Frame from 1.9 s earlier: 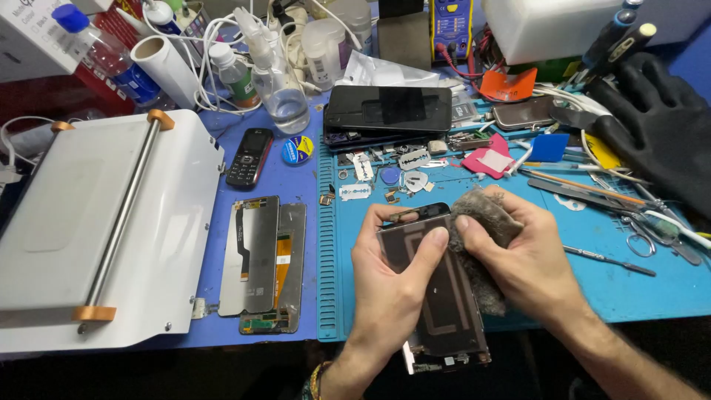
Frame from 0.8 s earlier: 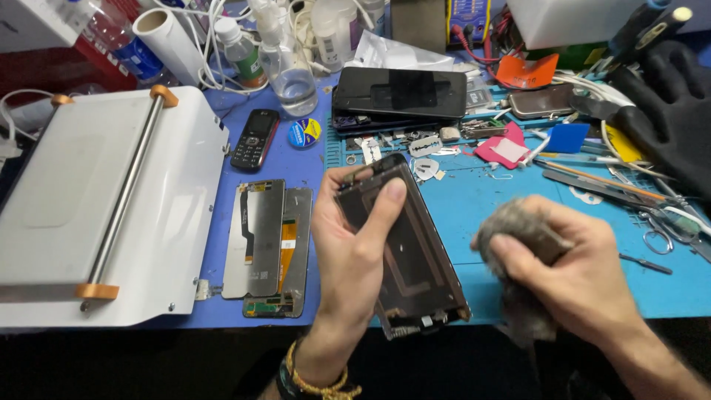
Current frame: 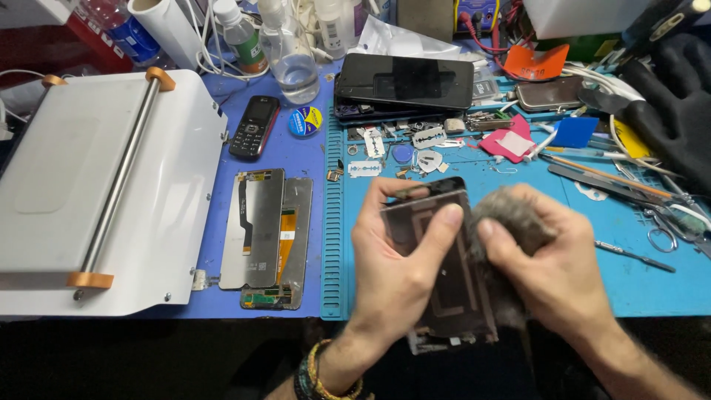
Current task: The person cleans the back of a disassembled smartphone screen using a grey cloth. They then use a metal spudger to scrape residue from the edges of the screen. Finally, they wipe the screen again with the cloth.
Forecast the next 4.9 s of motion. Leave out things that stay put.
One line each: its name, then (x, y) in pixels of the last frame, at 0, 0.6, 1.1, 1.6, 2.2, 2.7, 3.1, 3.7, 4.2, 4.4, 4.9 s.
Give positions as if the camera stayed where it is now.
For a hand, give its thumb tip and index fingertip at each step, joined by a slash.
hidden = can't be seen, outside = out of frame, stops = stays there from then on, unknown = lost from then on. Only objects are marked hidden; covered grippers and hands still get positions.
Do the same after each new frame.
dark phone screen with copper traces: (441, 267) (449, 277) (450, 280) (382, 237) (418, 278) (443, 278) (449, 273) (446, 266) (424, 270) stops
grey cloth: (509, 236) (511, 228) (505, 225) (531, 293) (603, 266) (600, 268) (616, 263) (606, 275) (558, 310) (579, 327) (574, 326)
left hand: (455, 212)/(426, 196) (465, 220)/(438, 209) (460, 222)/(430, 217) (382, 180)/(362, 172) (475, 283)/(462, 197) (488, 317)/(510, 213) (470, 306)/(451, 232) (472, 292)/(450, 231) (473, 294)/(477, 286) (465, 292)/(474, 279) (464, 288)/(471, 278)
right hand: (481, 224)/(485, 223) (485, 217)/(485, 219) (480, 216)/(481, 213) (505, 277)/(495, 278) (583, 227)/(567, 235) (591, 227)/(570, 236) (625, 220)/(584, 239) (585, 257)/(574, 263) (581, 322)/(534, 291) (587, 339)/(567, 300) (579, 338)/(562, 300)

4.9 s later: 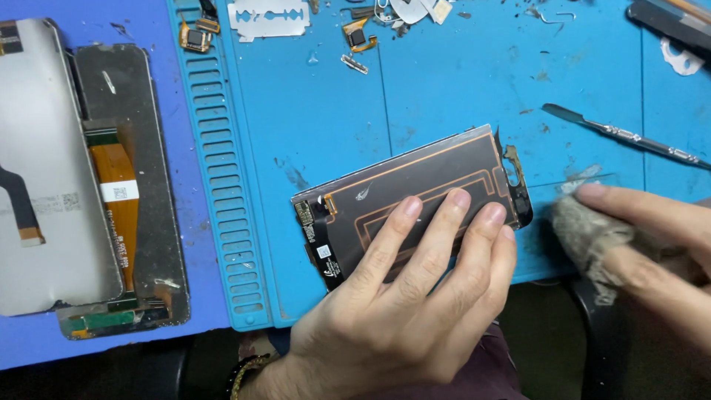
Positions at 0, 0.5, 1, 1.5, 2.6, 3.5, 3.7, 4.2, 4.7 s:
dark phone screen with copper traces: (411, 211) (413, 209) (415, 215) (413, 210) (419, 217) (422, 220) (421, 221) (426, 225) (423, 232)
grey cloth: (594, 239) (558, 249) (579, 244) (605, 252) (663, 303) hidden hidden outside outside
metal spudger: (652, 146) (652, 146) (652, 146) (652, 146) (652, 146) (652, 146) (652, 146) (670, 150) (686, 207)
left hand: (500, 261)/(507, 230) (504, 258)/(512, 230) (506, 280)/(517, 232) (507, 277)/(513, 238) (515, 283)/(523, 241) (516, 268)/(523, 244) (510, 265)/(520, 249) (517, 264)/(526, 254) (514, 276)/(521, 265)
right hand: (600, 258)/(585, 198) (593, 292)/(565, 244) (562, 249)/(549, 216) (555, 237)/(543, 206) (571, 254)/(553, 219) unknown

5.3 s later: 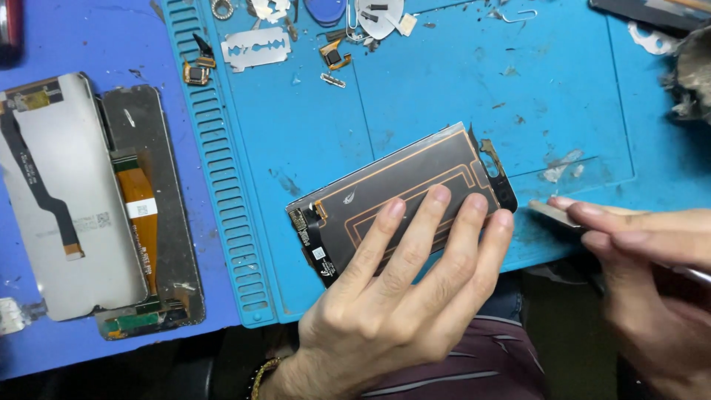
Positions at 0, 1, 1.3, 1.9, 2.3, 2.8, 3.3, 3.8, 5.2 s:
dark phone screen with copper traces: (400, 209) (394, 194) (396, 193) (394, 191) (395, 192) (396, 193) (397, 193) (399, 193) hidden
metal spudger: (661, 263) (588, 230) (597, 233) (589, 223) (597, 232) (602, 231) (599, 229) (615, 236) (523, 199)
left hand: (493, 252)/(506, 214) (482, 220)/(489, 196) (483, 217)/(489, 193) (481, 216)/(488, 192) (481, 217)/(486, 194) (483, 222)/(489, 195) (484, 224)/(491, 196) (488, 232)/(497, 200) unknown
right hand: (600, 217)/(577, 230) (578, 250)/(593, 253) (572, 238)/(568, 228) (568, 220)/(563, 231) (570, 215)/(555, 219) (565, 208)/(550, 209) (561, 203)/(541, 198) (561, 194)/(545, 222) (529, 223)/(513, 205)

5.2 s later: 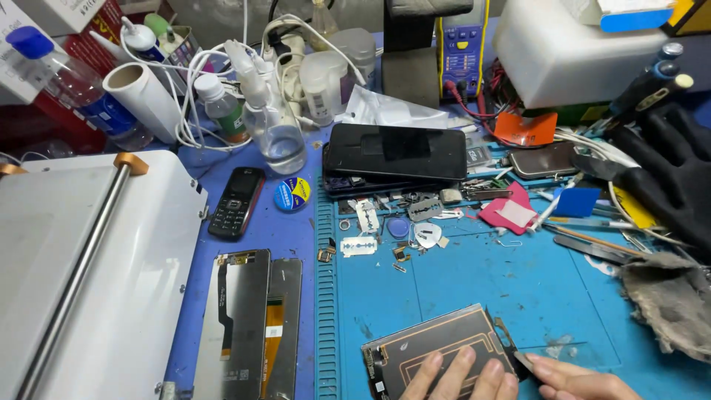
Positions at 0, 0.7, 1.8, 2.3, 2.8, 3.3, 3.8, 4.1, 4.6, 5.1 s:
metal spudger: (533, 370) (530, 368) outside outside outside outside outside outside outside outside
right hand: outside/(540, 386) (553, 398)/(531, 366) outside outside (547, 395)/outside (550, 399)/(553, 391) (550, 396)/outside (548, 394)/(548, 391) (547, 382)/outside (544, 376)/outside

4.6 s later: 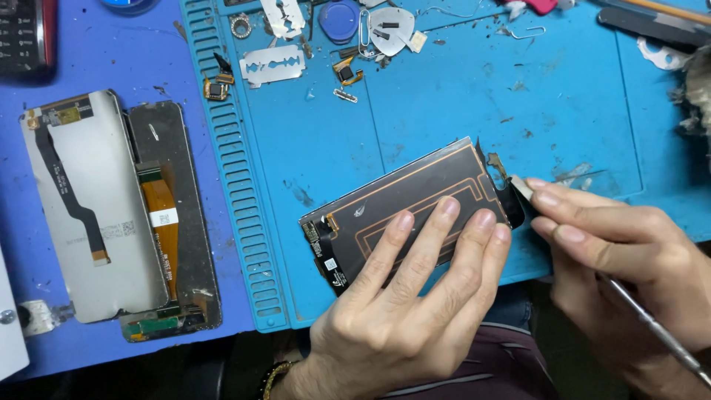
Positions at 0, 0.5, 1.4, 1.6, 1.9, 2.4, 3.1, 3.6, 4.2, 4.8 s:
dark phone screen with copper traces: (410, 220) (412, 219) (419, 235) (411, 223) (403, 222) (401, 220) (402, 230) stops
metal spudger: (611, 283) (608, 273) (661, 254) (654, 279) (633, 280) (620, 262) (619, 267) (619, 265) (616, 256) (621, 251)
left hand: (497, 265)/(503, 229) (498, 263)/(506, 229) (500, 286)/(512, 262) (501, 272)/(511, 243) (496, 259)/(503, 229) (486, 254)/(493, 234) (488, 258)/(488, 248) (482, 261)/(490, 243) (483, 257)/(489, 240) (485, 263)/(495, 244)
right hand: (549, 223)/(551, 252) (546, 215)/(549, 246) (594, 197)/(582, 226) (591, 231)/(569, 225) (573, 230)/(562, 259) (565, 229)/(549, 213) (559, 218)/(557, 237) (554, 207)/(562, 250) (552, 204)/(555, 244) (551, 199)/(554, 241)

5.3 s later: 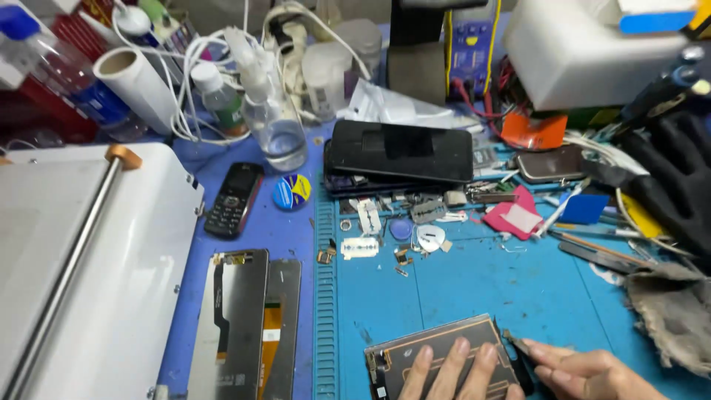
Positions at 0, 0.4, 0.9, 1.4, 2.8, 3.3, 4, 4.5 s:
dark phone screen with copper traces: (446, 362) (448, 354) (450, 351) stops
metal spudger: (544, 367) (545, 359) (559, 366) (589, 384) (614, 396) stops
left hand: (514, 390)/(499, 351) (512, 379)/(498, 338) (514, 377)/(501, 338) (523, 386)/(526, 372) (516, 376)/(514, 369) stops
right hand: (552, 377)/(526, 364) (557, 378)/(541, 364) (565, 379)/(535, 349) (552, 365)/(548, 374) (553, 347)/(565, 383) (547, 354)/(565, 381) (549, 352)/(575, 374) (548, 351)/(570, 377)

